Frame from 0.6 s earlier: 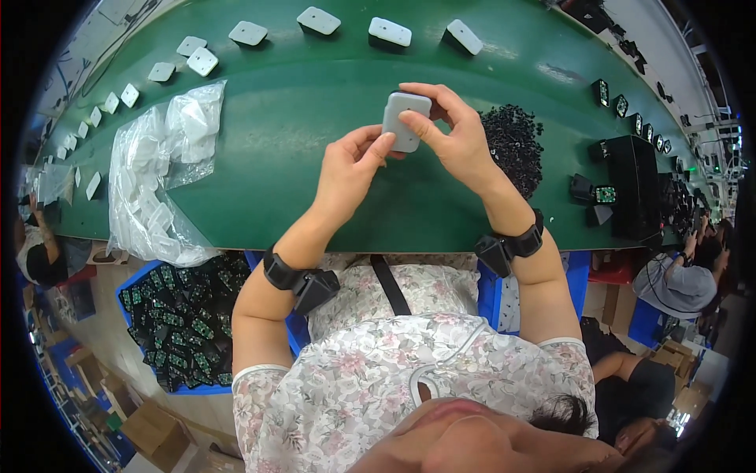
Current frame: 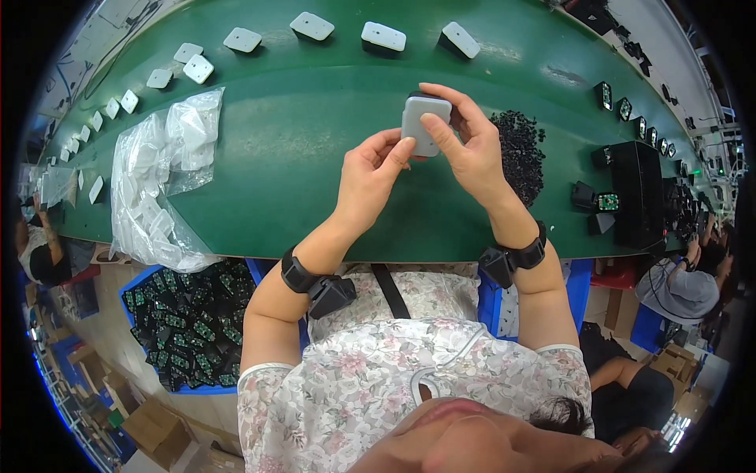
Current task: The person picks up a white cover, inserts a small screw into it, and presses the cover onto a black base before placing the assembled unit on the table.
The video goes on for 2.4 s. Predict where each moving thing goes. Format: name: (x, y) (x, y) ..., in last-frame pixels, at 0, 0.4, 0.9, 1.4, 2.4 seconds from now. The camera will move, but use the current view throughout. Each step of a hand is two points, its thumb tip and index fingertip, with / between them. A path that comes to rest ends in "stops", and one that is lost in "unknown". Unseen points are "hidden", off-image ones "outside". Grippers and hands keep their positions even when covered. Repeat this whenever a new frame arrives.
white cover on black base: (425, 125) (513, 67) (381, 149) (374, 165) (374, 181)
left hand: (411, 139)/(413, 131) (322, 150)/(328, 137) (379, 164)/(363, 124) (370, 172)/(361, 131) (365, 170)/(356, 154)
right hand: (425, 120)/(426, 86) (516, 56)/(515, 41) (388, 132)/(389, 118) (392, 156)/(384, 125) (380, 152)/(362, 149)

